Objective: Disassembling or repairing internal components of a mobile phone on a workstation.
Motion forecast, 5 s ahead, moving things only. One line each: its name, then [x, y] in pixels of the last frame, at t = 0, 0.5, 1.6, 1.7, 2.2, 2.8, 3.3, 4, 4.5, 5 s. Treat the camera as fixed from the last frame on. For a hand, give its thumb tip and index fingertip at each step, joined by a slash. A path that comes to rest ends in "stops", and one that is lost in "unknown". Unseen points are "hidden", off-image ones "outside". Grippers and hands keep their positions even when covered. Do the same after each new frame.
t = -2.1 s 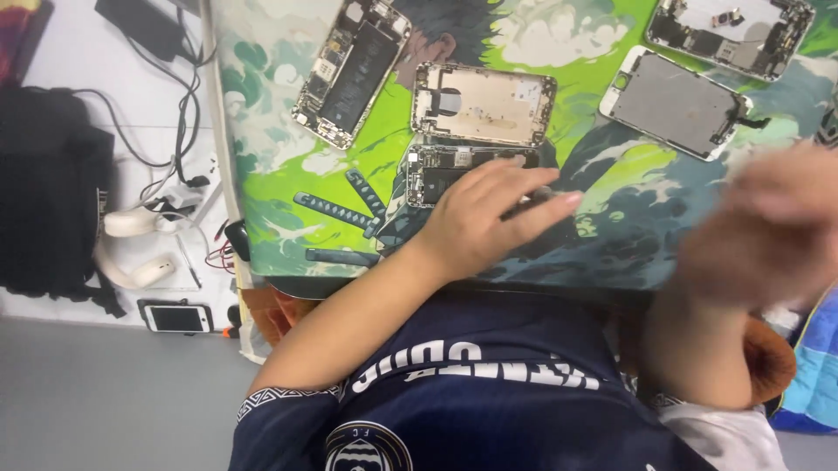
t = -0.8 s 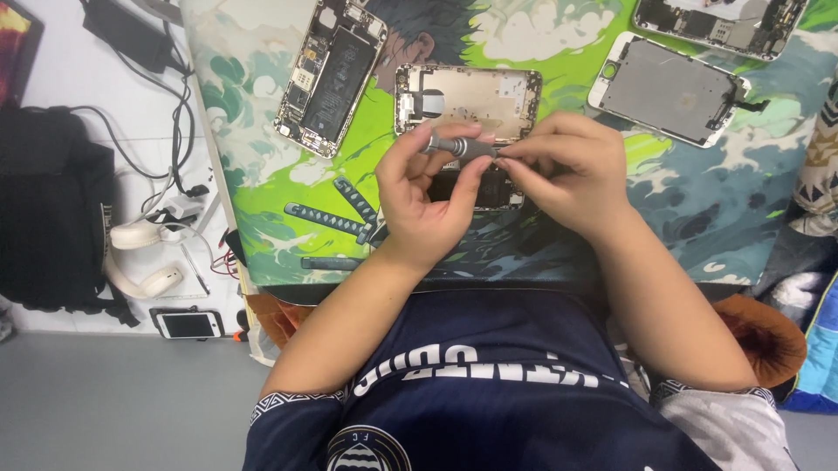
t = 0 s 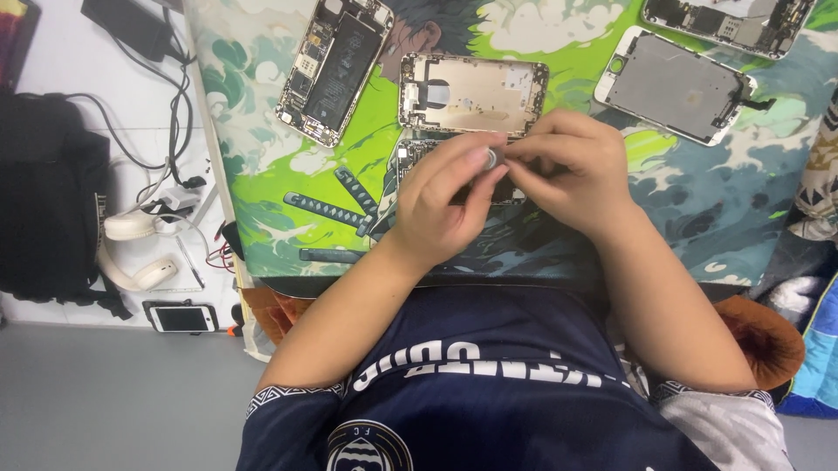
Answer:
gray precision screwdriver: [491, 158] [418, 137] [473, 138] [474, 139] hidden hidden hidden [445, 93] [451, 95] [496, 130]
left hand: [510, 166]/[490, 149] [435, 147]/[391, 115] [487, 148]/[463, 119] [489, 150]/[469, 120] [519, 154]/[529, 155] [527, 161]/[527, 161] [525, 153]/[520, 163] [448, 105]/[419, 65] [454, 108]/[426, 70] [482, 138]/[493, 122]
right hand: [502, 154]/[504, 147] [531, 143]/[542, 141] [523, 146]/[534, 153] [523, 146]/[533, 153] [525, 143]/[534, 152] [521, 144]/[534, 150] [524, 144]/[534, 151] [522, 146]/[534, 154] [526, 143]/[534, 145] [502, 125]/[507, 119]

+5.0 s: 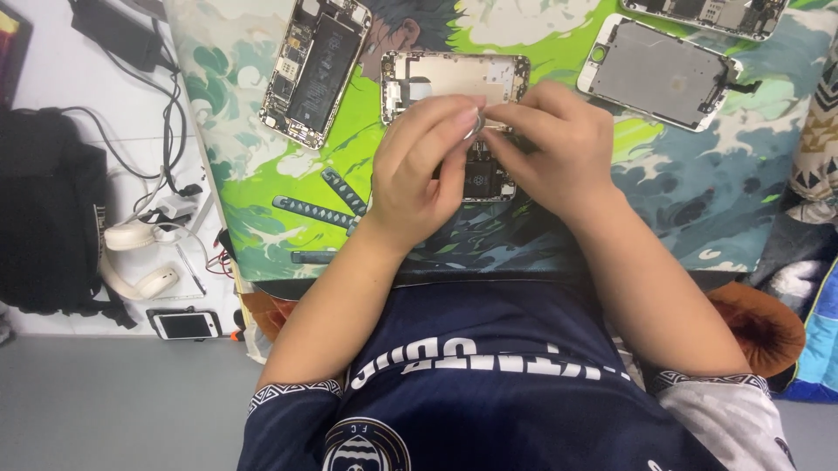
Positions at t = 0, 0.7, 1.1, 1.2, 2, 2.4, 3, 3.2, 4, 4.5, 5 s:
gray precision screwdriver: [474, 123] [465, 115] [469, 117] [471, 117] [465, 121] [497, 156] [499, 150] [500, 152] hidden hidden [532, 175]
left hand: [462, 132]/[470, 114] [462, 125]/[455, 104] [472, 128]/[463, 105] [471, 129]/[465, 106] [475, 134]/[455, 104] [503, 169]/[497, 143] [509, 166]/[502, 133] [509, 167]/[501, 134] [546, 189]/[559, 199] [542, 183]/[558, 184] [561, 200]/[549, 201]
right hand: [486, 118]/[491, 112] [487, 113]/[487, 115] [492, 113]/[489, 115] [493, 114]/[490, 116] [512, 130]/[514, 107] [513, 137]/[531, 136] [518, 131]/[530, 137] stops

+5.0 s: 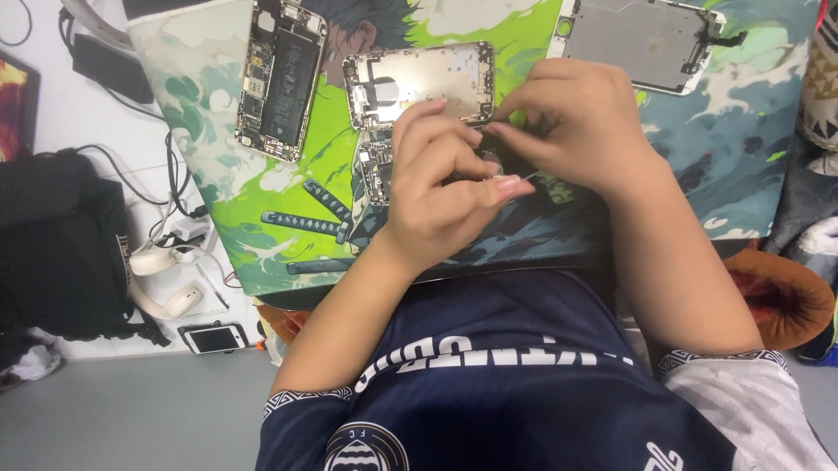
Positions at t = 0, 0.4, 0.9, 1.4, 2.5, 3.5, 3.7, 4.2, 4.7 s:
gray precision screwdriver: [492, 167] [494, 172] [466, 137] [403, 94] [432, 117] [438, 122] [439, 121] [442, 122] [466, 157]
left hand: [527, 190]/[511, 193] [527, 191]/[515, 193] [473, 152]/[457, 118] [417, 112]/[376, 74] [451, 132]/[407, 96] [456, 133]/[420, 97] [456, 132]/[422, 95] [458, 133]/[423, 96] [477, 168]/[460, 147]
right hand: [488, 118]/[500, 125] [491, 116]/[500, 124] [491, 118]/[500, 123] [488, 117]/[498, 122] [468, 124]/[477, 126] [474, 123]/[476, 125] [475, 126]/[477, 126] [474, 126]/[475, 125] [490, 126]/[500, 125]

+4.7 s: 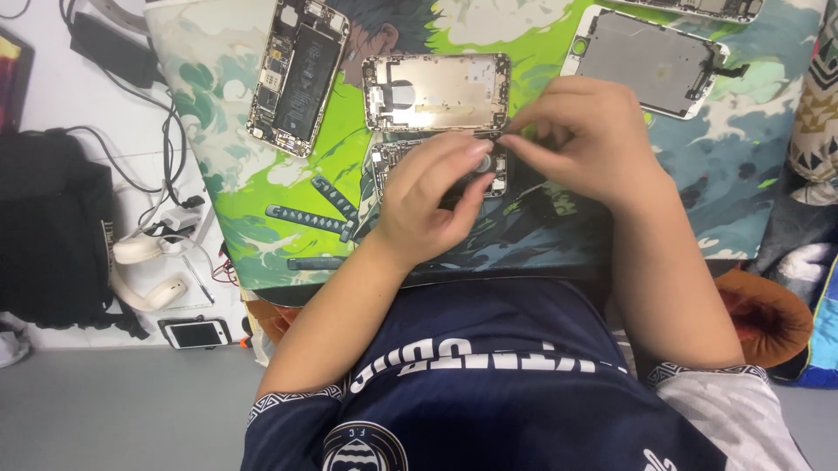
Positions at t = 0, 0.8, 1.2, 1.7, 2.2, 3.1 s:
left hand: [490, 174]/[480, 152] [495, 175]/[495, 152] [491, 173]/[485, 150] [492, 167]/[483, 141] [491, 163]/[478, 129] [491, 173]/[484, 144]
right hand: [503, 134]/[514, 134] [503, 130]/[513, 139] [509, 151]/[505, 151] [503, 157]/[502, 155] [505, 163]/[504, 159] [511, 148]/[517, 151]

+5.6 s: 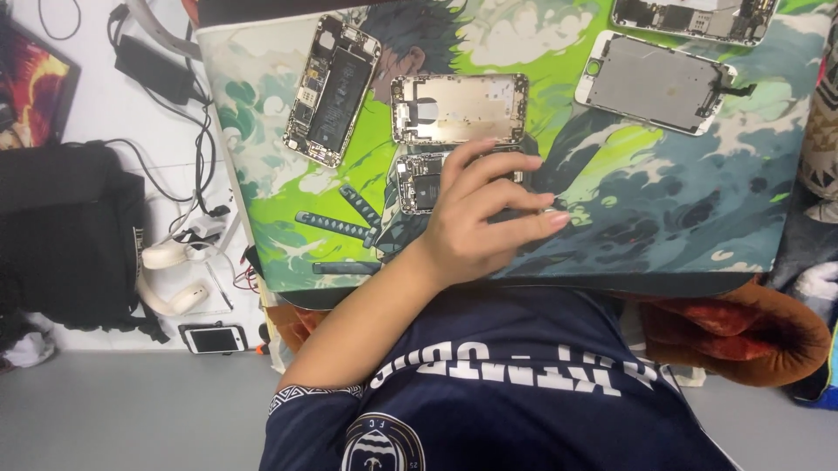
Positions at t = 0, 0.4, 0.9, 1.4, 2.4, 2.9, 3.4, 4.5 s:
gray precision screwdriver: hidden hidden hidden [434, 121] [459, 123] [485, 143] [453, 133] [508, 184]
white-framed phone display panel: [655, 82] [655, 82] [655, 82] [655, 82] [655, 82] [655, 82] [675, 72] [672, 70]
left hand: [553, 217]/[572, 224] [546, 206]/[555, 219] [543, 204]/[556, 216] [452, 137]/[419, 100] [478, 139]/[435, 102] [498, 152]/[483, 127] [471, 149]/[429, 119] [515, 195]/[511, 170]

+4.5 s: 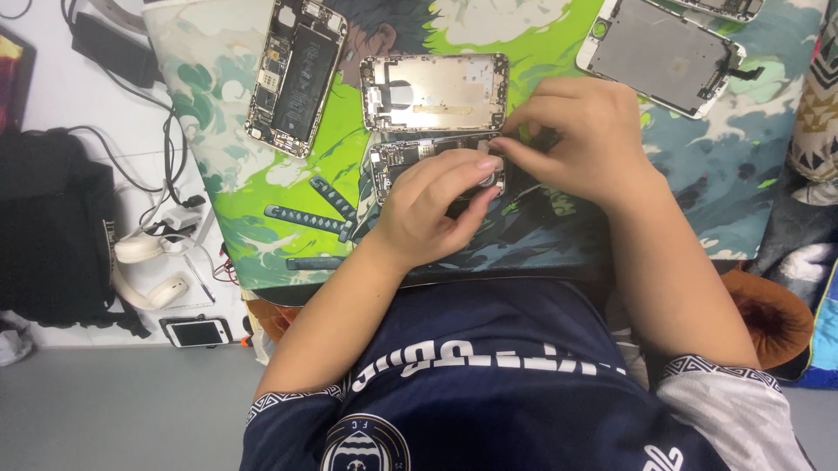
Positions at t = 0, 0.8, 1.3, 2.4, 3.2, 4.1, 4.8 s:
gray precision screwdriver: [487, 178] hidden hidden [410, 109] [463, 148] [434, 158] hidden
left hand: [495, 188]/[489, 164] [510, 215]/[514, 221] [509, 222]/[533, 228] [425, 124]/[386, 93] [479, 154]/[459, 138] [458, 165]/[422, 147] [491, 200]/[488, 182]
right hand: [492, 131]/[511, 139] [493, 131]/[511, 138] [490, 131]/[511, 131] [496, 126]/[509, 133] [490, 134]/[486, 137] [509, 119]/[509, 106] [495, 132]/[522, 139]

